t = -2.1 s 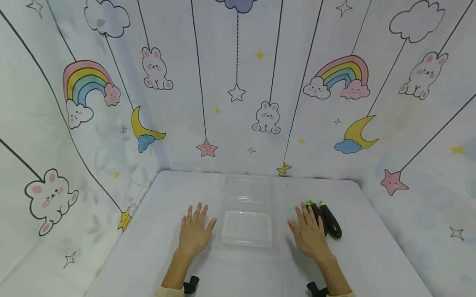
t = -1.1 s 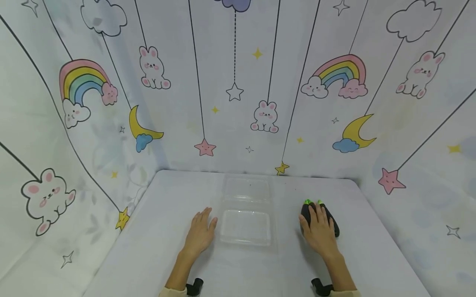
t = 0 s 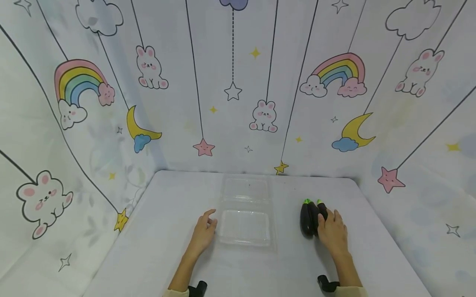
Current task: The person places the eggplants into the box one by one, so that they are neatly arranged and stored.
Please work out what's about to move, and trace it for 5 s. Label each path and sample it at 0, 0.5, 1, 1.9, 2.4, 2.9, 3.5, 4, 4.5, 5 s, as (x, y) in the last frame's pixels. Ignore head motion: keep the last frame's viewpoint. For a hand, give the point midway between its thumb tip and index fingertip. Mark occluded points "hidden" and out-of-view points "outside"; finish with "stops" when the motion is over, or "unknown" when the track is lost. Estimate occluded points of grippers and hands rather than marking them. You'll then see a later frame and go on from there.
dark eggplant with green stem: (327, 218) (328, 218) (327, 217) (330, 213) (329, 208) (327, 202) (317, 198) (308, 197) (298, 197) (287, 199)
right hand: (328, 213) (331, 217) (333, 217) (337, 215) (337, 212) (336, 208) (327, 203) (318, 202) (308, 201) (296, 204)

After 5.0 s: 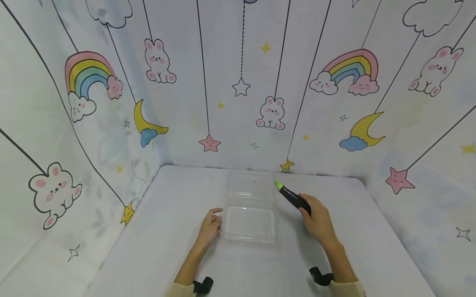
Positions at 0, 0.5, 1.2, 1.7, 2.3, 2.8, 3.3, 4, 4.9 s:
dark eggplant with green stem: (294, 198) (282, 201) (272, 202) (265, 202) (257, 203) (253, 207) stops
right hand: (302, 202) (290, 204) (280, 205) (274, 205) (266, 206) (262, 210) (260, 211) (260, 211) (265, 204)

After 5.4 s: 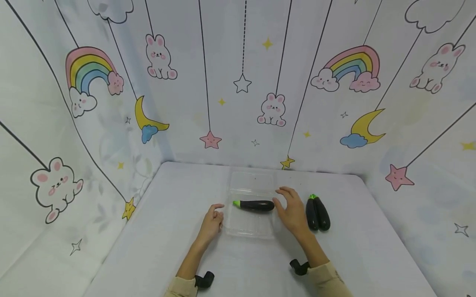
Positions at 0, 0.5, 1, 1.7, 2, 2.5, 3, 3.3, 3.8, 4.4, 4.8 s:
dark eggplant with green stem: (322, 213) (322, 213) (322, 213) (322, 213) (322, 213) (322, 212) (323, 212) (325, 210) (326, 205) (323, 198) (318, 196)
right hand: (277, 196) (285, 197) (298, 197) (320, 200) (325, 204) (327, 210) (329, 211) (331, 210) (333, 207) (331, 203) (327, 200)

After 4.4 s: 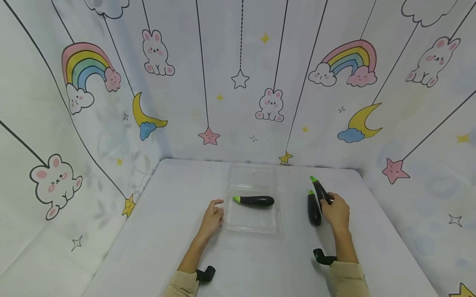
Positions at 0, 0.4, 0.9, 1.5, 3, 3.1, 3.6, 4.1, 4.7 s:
dark eggplant with green stem: (321, 192) (316, 190) (308, 191) (293, 192) (261, 202) (259, 202) (254, 207) stops
right hand: (329, 197) (324, 195) (315, 194) (301, 195) (268, 204) (267, 205) (263, 209) stops

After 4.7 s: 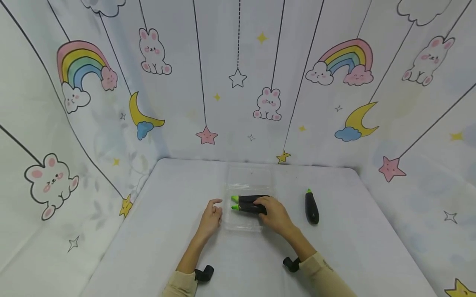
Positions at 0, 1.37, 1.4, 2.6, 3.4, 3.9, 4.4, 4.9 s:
dark eggplant with green stem: (312, 207) (312, 207) (312, 207) (311, 207) (310, 204) (308, 197) (307, 193) (301, 189)
right hand: (259, 211) (270, 201) (272, 199) (314, 202) (314, 202) (312, 197) (310, 193) (305, 192)

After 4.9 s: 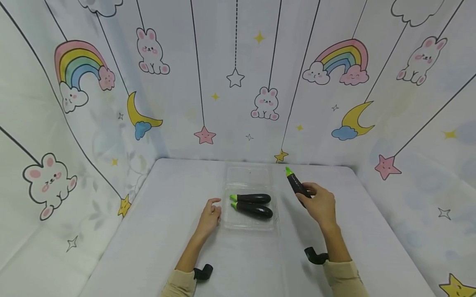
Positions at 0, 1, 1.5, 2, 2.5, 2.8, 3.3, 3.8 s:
dark eggplant with green stem: (299, 187) (280, 191) (271, 194) (263, 200) (255, 208) (252, 212) (250, 214) (250, 215)
right hand: (302, 190) (284, 195) (275, 199) (267, 204) (259, 211) (257, 215) stops

